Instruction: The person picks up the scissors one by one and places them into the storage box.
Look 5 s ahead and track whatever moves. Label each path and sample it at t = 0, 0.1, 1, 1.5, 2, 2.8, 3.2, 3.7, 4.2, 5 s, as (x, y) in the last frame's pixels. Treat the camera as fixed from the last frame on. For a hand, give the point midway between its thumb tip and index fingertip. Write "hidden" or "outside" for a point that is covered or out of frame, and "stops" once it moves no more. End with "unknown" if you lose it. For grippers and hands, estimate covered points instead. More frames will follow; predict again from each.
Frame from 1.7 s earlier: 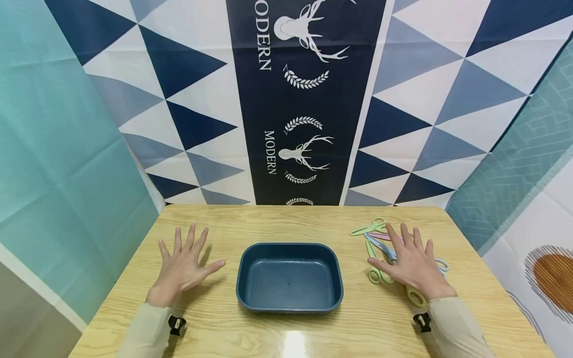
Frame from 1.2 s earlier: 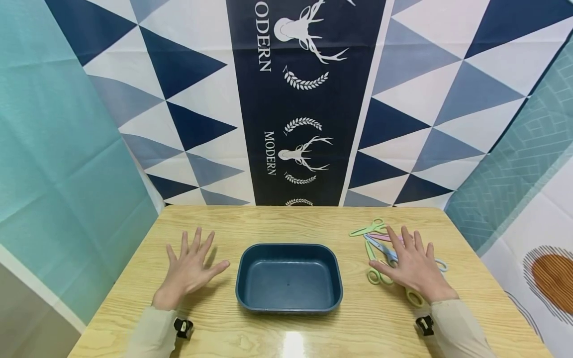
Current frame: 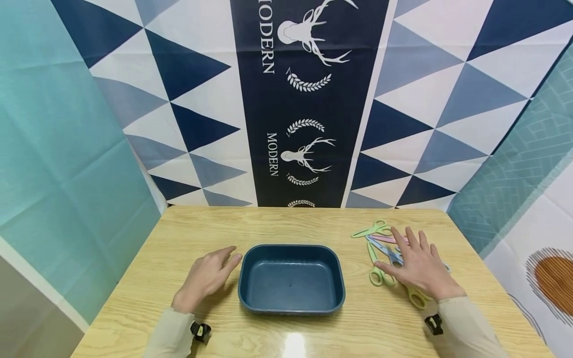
left hand: (247, 252) (248, 252) (258, 260) (258, 269) stops
right hand: (395, 245) (394, 244) (396, 240) (396, 236) (405, 238) (413, 240) (415, 237) (417, 237) (417, 236) (417, 243)

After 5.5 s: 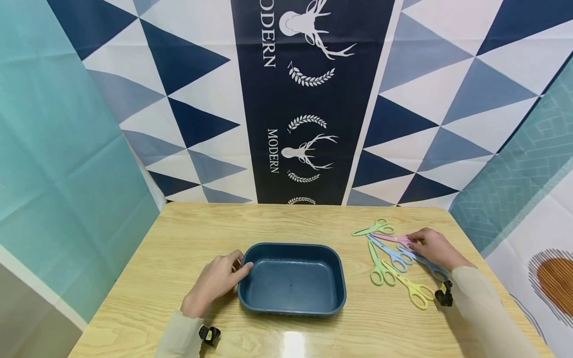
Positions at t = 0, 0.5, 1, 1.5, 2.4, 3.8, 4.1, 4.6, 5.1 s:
pink scissors: (398, 240) (397, 240) (399, 239) (403, 240) (400, 237) (385, 231) (380, 230) (370, 230) (366, 232)
left hand: (258, 266) (258, 264) (258, 264) (255, 268) (252, 271) (244, 273) stops
right hand: (417, 242) (417, 242) (418, 242) (423, 243) (419, 241) (405, 233) (400, 232) (390, 231) (386, 235)

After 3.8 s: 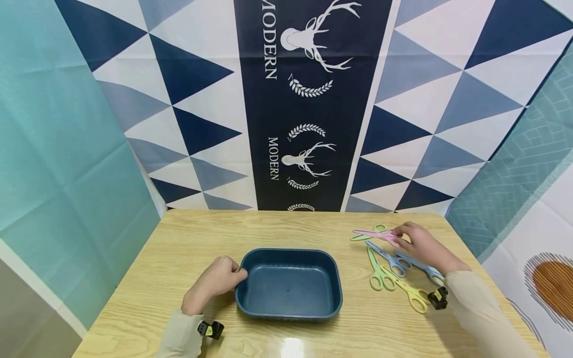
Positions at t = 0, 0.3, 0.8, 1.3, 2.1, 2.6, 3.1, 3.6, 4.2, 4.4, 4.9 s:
pink scissors: (382, 235) (377, 234) (368, 234) (364, 236) (352, 239) (343, 244) (338, 246) (333, 246) (324, 247) (322, 247) (316, 246)
right hand: (402, 237) (397, 236) (388, 235) (384, 239) (372, 242) (363, 246) (358, 247) (352, 247) (344, 246) (342, 247) (336, 245)

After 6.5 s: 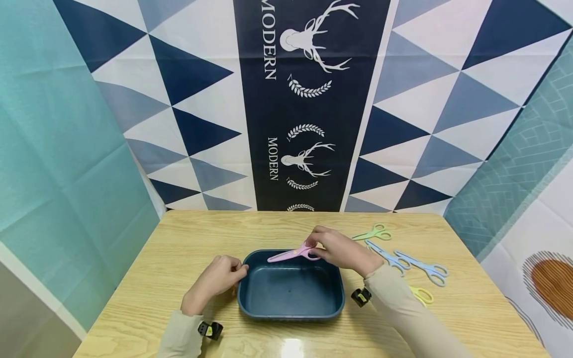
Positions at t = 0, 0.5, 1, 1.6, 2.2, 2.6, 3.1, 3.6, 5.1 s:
pink scissors: (297, 253) (295, 253) (291, 255) (287, 259) (284, 265) (281, 267) (279, 272) (276, 277) (275, 288)
right hand: (317, 251) (314, 252) (309, 251) (305, 252) (300, 254) (297, 255) (293, 259) (289, 263) (287, 277)

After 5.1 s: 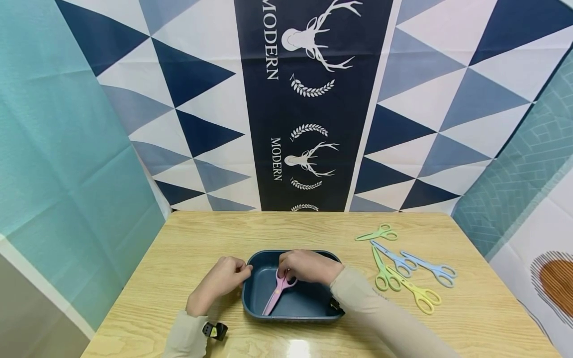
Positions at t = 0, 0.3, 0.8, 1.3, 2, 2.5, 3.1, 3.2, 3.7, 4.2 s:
right hand: (291, 278) (291, 278) (290, 278) (292, 280) (294, 282) (294, 283) (293, 282) (293, 282) (293, 274) (296, 260)

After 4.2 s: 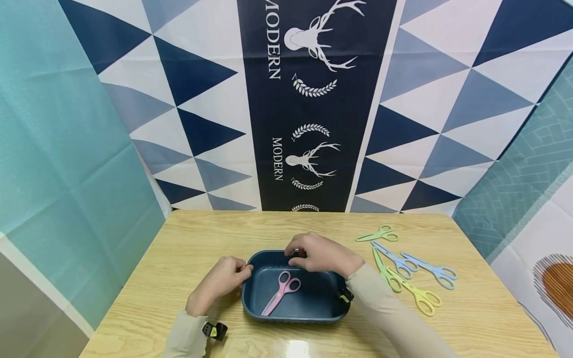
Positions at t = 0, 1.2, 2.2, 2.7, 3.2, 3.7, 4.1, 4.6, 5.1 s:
right hand: (296, 261) (323, 237) (349, 233) (365, 230) (381, 229) (393, 232) (401, 237) (406, 247) (412, 256)

